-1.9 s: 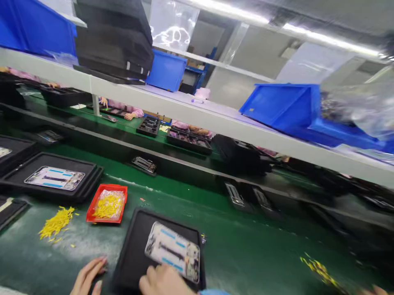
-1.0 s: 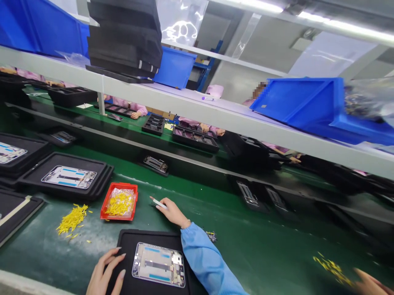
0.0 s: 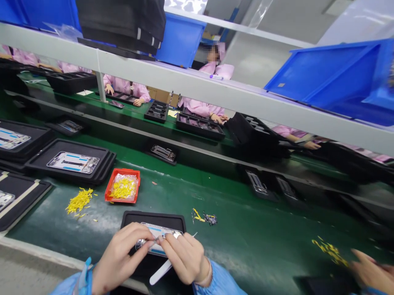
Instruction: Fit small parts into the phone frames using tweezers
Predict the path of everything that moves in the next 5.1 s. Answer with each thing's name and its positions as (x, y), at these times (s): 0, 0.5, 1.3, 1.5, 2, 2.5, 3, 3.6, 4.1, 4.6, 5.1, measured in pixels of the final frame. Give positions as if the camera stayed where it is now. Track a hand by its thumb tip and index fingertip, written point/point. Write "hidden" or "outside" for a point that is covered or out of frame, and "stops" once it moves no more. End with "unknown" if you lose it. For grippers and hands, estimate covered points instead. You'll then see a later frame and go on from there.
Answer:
silver tweezers: (164, 269) (173, 245) (187, 248) (202, 237) (193, 230) (190, 234) (189, 231) (187, 232) (192, 228) (188, 229) (183, 228)
left hand: (149, 241)/(154, 243) (161, 230)/(160, 228) (156, 245)/(164, 248) (160, 241)/(162, 248) (163, 231)/(166, 235) (161, 232)/(165, 236) (162, 230)/(166, 234) (164, 235)/(168, 233) (162, 235)/(167, 232) (160, 230)/(160, 233) (159, 227)/(160, 232)
right hand: (165, 249)/(153, 243) (164, 236)/(163, 240) (175, 252)/(170, 249) (199, 230)/(189, 234) (182, 231)/(182, 228) (179, 233)/(181, 233) (178, 231)/(181, 232) (178, 231)/(176, 232) (180, 227)/(180, 226) (176, 229)/(177, 227) (172, 229)/(172, 229)

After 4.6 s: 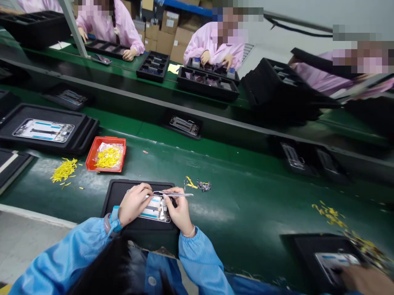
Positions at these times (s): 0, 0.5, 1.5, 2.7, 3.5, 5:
left hand: (150, 195)/(151, 197) (150, 193)/(151, 197) (145, 203)/(151, 200) (147, 204)/(153, 199) (146, 203)/(153, 199) (149, 195)/(152, 195)

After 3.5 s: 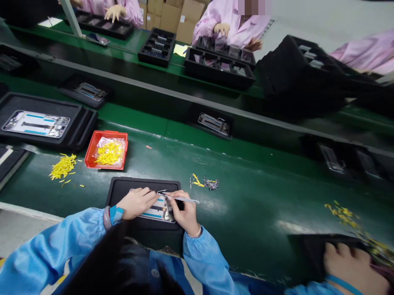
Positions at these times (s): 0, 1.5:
left hand: (149, 201)/(157, 196) (152, 192)/(155, 192)

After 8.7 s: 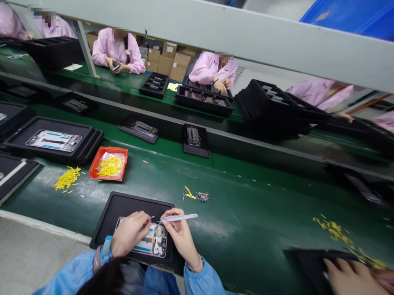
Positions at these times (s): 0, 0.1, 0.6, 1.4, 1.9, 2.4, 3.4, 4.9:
silver tweezers: (180, 217) (178, 219) (175, 219) (177, 224) (176, 226) (179, 229) (172, 225) (168, 222)
right hand: (165, 221)/(168, 216) (163, 222)/(167, 216) (161, 221)/(166, 221) (162, 223)/(167, 225) (162, 224)/(165, 226) (166, 225)/(170, 227) (159, 224)/(161, 223) (154, 222)/(154, 224)

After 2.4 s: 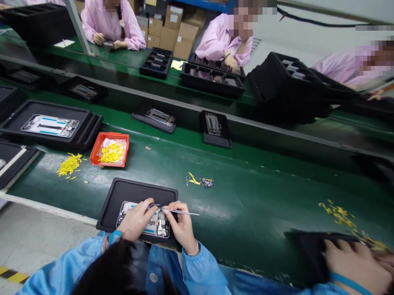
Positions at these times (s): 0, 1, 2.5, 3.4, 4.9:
silver tweezers: (183, 213) (176, 209) (172, 206) (174, 209) (184, 220)
left hand: (146, 211)/(156, 208) (146, 208)/(150, 210) (144, 211)/(151, 211) (143, 214)/(150, 211) (139, 207)/(151, 206)
right hand: (170, 209)/(174, 211) (163, 208)/(165, 207) (158, 206)/(158, 209) (160, 208)/(158, 207) (178, 214)/(178, 219)

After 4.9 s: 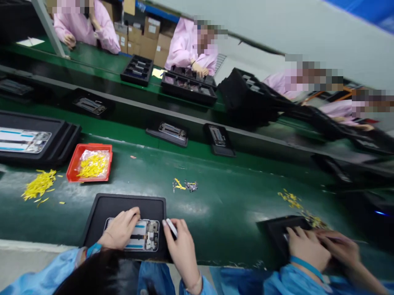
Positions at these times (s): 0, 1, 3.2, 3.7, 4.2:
black tray with phone frame: (127, 228) (146, 231) (129, 120) stops
black tray with phone frame: (169, 133) (169, 133) hidden hidden (124, 216)
silver tweezers: (172, 228) (196, 237) hidden (133, 33) (139, 220)
left hand: (126, 221)/(139, 218) (149, 213)/(157, 215) unknown
right hand: (166, 222)/(167, 227) (179, 231)/(184, 228) unknown

